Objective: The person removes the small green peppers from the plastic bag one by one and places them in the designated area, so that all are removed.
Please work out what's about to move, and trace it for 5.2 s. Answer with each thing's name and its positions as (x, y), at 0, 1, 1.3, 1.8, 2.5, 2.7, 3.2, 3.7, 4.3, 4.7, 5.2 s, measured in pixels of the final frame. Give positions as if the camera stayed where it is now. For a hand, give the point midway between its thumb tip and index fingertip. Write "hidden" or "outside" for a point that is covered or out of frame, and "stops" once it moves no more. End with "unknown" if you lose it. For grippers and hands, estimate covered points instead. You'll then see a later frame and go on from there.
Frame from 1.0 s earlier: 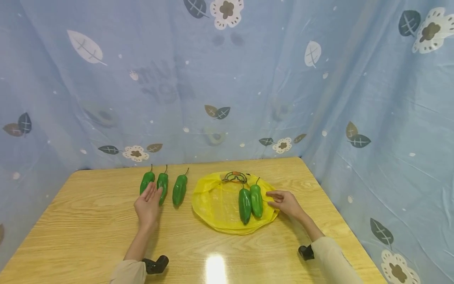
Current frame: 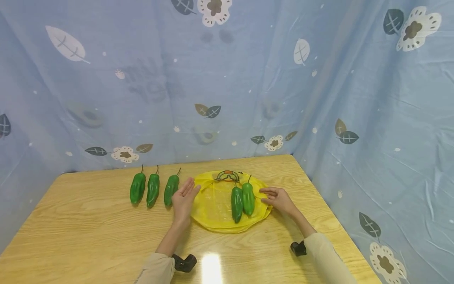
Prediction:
dark green pepper: (237, 204) (237, 205) (238, 204) (239, 203) (236, 198) (234, 197) (235, 196) (229, 192) (203, 190) (185, 201) (170, 231)
left hand: (195, 182) (234, 195) (236, 198) (237, 199) (234, 199) (233, 197) (235, 200) (230, 196) (203, 195) (184, 207) (168, 236)

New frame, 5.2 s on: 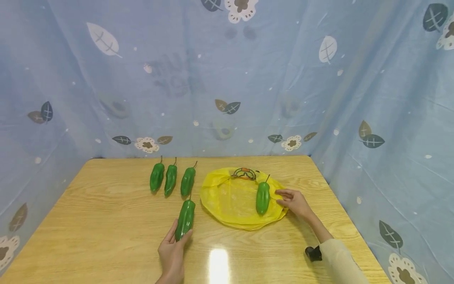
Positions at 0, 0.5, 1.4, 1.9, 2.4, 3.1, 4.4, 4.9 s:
dark green pepper: (185, 220) (179, 228) (182, 226) (184, 224) (191, 222) stops
left hand: (183, 225) (177, 232) (178, 231) (179, 231) (177, 216) (221, 202) (264, 200) (265, 201)

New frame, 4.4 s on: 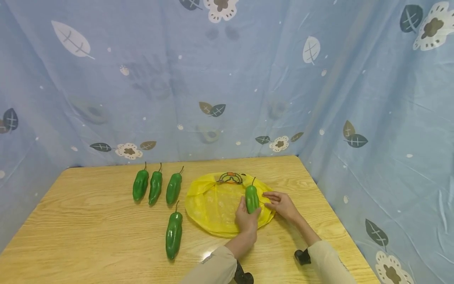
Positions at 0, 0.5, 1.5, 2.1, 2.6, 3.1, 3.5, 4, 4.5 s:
light green pepper: (252, 201) (253, 202) (248, 197) (234, 198) (215, 206) (196, 213) (182, 216) (152, 218) (143, 227)
left hand: (252, 203) (254, 205) (249, 202) (233, 205) (214, 211) (194, 220) (180, 223) (151, 225) (140, 235)

